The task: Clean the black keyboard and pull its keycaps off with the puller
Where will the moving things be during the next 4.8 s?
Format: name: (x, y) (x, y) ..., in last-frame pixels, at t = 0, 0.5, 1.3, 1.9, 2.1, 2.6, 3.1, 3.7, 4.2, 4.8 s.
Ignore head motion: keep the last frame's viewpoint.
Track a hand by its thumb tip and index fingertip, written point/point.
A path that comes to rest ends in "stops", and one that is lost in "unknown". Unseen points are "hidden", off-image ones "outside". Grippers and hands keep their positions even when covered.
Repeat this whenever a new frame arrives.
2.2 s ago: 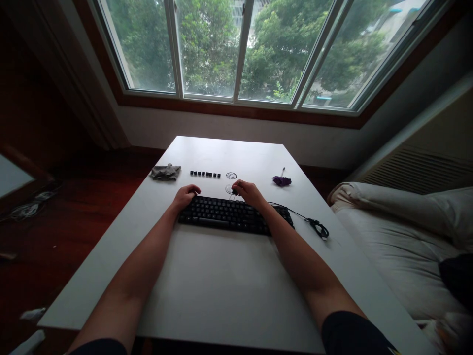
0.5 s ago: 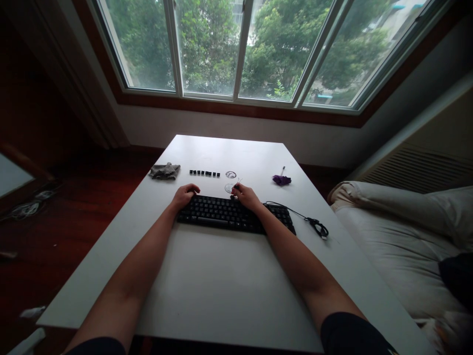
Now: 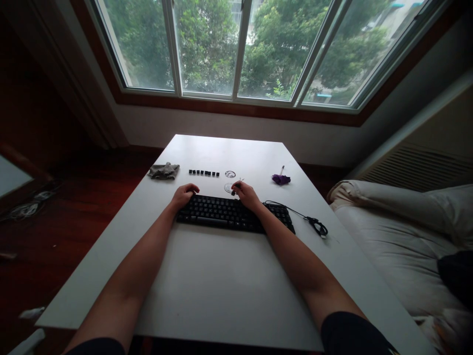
wire keycap puller with black handle: (237, 186) (241, 182) (243, 194) (244, 191) (245, 189) (247, 186) (247, 186) (247, 187) (229, 178) (224, 173)
black keycap: hidden hidden (241, 196) (242, 192) (241, 190) (241, 187) (241, 186) (240, 186) (225, 178) (221, 173)
right hand: (234, 188)/(233, 189) (238, 185)/(235, 185) (241, 197)/(241, 196) (243, 193)/(243, 192) (243, 191)/(242, 188) (243, 189)/(241, 184) (240, 189)/(239, 183) (240, 188)/(238, 184) (228, 181)/(225, 178) (222, 176)/(220, 173)

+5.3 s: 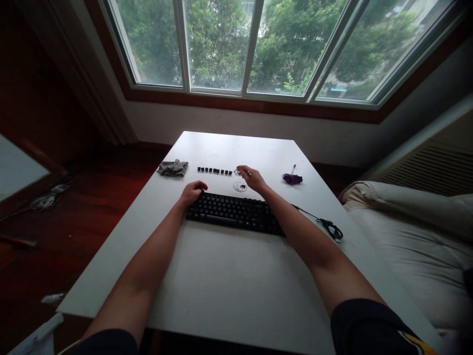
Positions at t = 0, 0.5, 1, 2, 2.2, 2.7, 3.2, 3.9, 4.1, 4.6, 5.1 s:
wire keycap puller with black handle: (246, 174) (264, 187) (255, 186) (252, 191) (253, 194) (254, 188) (250, 189) (249, 193) (247, 193) (246, 191) (245, 188)
right hand: (241, 171)/(237, 169) (260, 180)/(255, 187) (251, 187)/(250, 188) (248, 195)/(247, 194) (248, 198)/(247, 197) (253, 189)/(252, 192) (246, 195)/(245, 196) (245, 199)/(245, 199) (245, 200)/(243, 199) (246, 201)/(241, 201) (246, 196)/(243, 197)

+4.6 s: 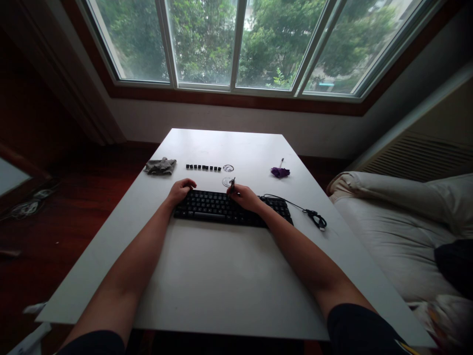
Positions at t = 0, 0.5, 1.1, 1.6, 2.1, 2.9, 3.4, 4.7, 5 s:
right hand: (232, 196)/(228, 195) (232, 190)/(230, 192) (231, 190)/(230, 192) (230, 191)/(229, 192) (231, 193)/(227, 194) (231, 189)/(227, 189) (232, 186)/(228, 187) (234, 183)/(231, 188) (231, 187)/(230, 189)

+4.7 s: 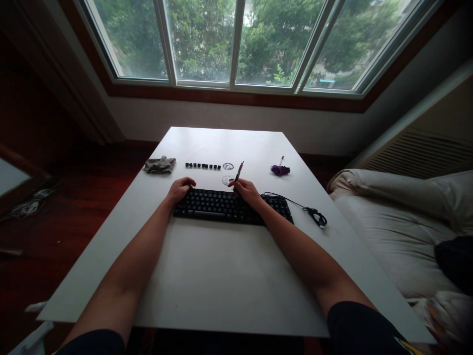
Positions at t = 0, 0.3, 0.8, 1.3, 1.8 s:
wire keycap puller with black handle: (237, 177) (239, 183) (243, 179) (253, 174) (254, 175)
right hand: (233, 182)/(230, 187) (230, 186)/(229, 187) (234, 184)/(232, 185) (244, 180)/(244, 178) (245, 177)/(243, 182)

